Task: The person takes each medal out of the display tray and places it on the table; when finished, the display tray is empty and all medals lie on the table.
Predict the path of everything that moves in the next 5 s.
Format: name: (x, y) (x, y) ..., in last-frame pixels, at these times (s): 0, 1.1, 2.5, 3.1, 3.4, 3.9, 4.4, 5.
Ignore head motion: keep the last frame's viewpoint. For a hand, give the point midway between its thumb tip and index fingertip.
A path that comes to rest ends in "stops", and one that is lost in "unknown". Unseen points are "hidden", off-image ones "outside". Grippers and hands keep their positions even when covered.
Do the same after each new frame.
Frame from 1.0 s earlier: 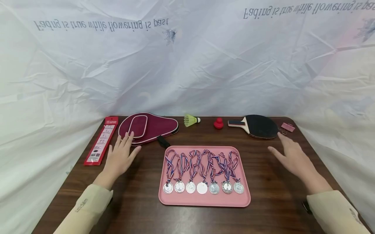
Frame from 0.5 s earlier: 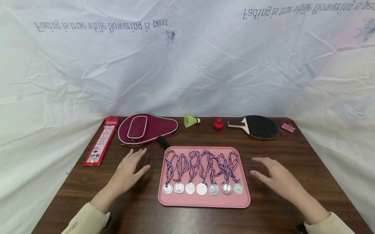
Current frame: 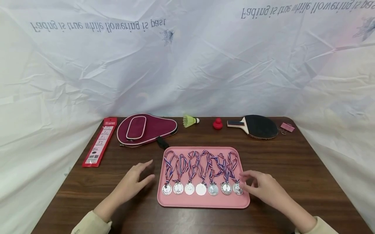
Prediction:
silver medal with striped ribbon: (237, 188) (237, 189) (242, 186) (251, 157) (256, 137) (254, 165) (256, 172) (257, 173)
left hand: (153, 170) (162, 179) stops
right hand: (242, 183) (239, 189) (246, 186) (256, 157) (262, 141) (259, 166) (261, 175) (262, 173)

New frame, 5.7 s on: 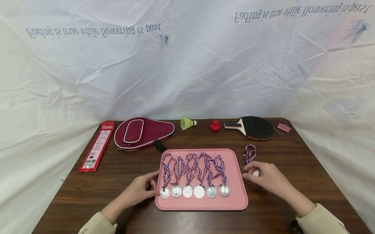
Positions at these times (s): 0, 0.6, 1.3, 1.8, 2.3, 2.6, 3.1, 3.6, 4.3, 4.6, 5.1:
silver medal with striped ribbon: (224, 190) (224, 190) (223, 190) (224, 188) (225, 188) (227, 186) (232, 177) (242, 167) (265, 158) (273, 158) (278, 161)
right hand: (247, 174) (231, 189) (228, 191) (228, 192) (229, 189) (231, 186) (237, 177) (247, 168) (272, 160) (280, 160) (284, 163)

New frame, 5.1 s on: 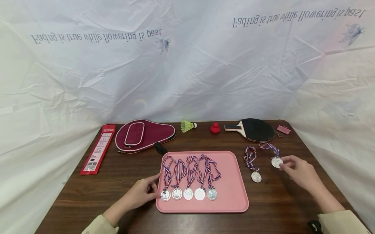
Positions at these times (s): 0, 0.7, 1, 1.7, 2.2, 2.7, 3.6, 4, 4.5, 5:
silver medal with striped ribbon: (277, 161) (275, 171) stops
right hand: (283, 164) (282, 174) (282, 175) (281, 173) (256, 175) (230, 189) (216, 194) (215, 195) stops

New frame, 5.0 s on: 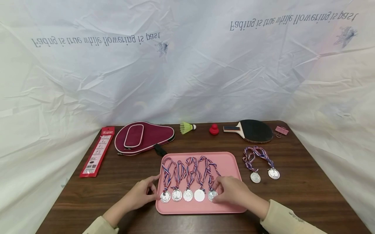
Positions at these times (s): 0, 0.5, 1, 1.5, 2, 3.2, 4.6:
silver medal with striped ribbon: (213, 195) (213, 196) (213, 196) (215, 190) (223, 176) (259, 159) (282, 144)
right hand: (216, 198) (217, 198) (217, 198) (218, 192) (228, 178) (266, 161) (289, 147)

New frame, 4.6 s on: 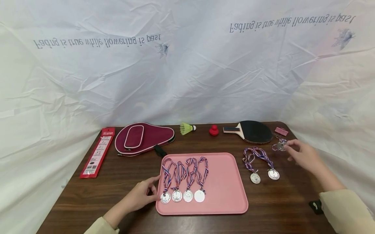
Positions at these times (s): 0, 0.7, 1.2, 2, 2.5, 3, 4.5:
silver medal with striped ribbon: (282, 145) (285, 170) stops
right hand: (289, 147) (290, 172) (292, 175) (294, 175) (280, 171) (248, 178) (205, 196)

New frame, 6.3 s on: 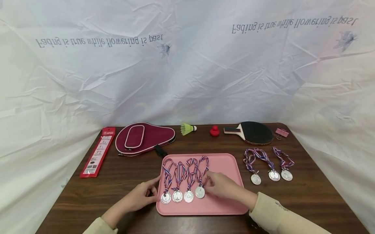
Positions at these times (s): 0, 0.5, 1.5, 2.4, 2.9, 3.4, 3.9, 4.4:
silver medal with striped ribbon: (200, 192) (200, 192) (205, 194) (215, 184) (226, 177) (238, 172) (260, 162) (281, 157)
right hand: (206, 188) (203, 192) (208, 194) (217, 182) (230, 176) (243, 172) (266, 163) (289, 158)

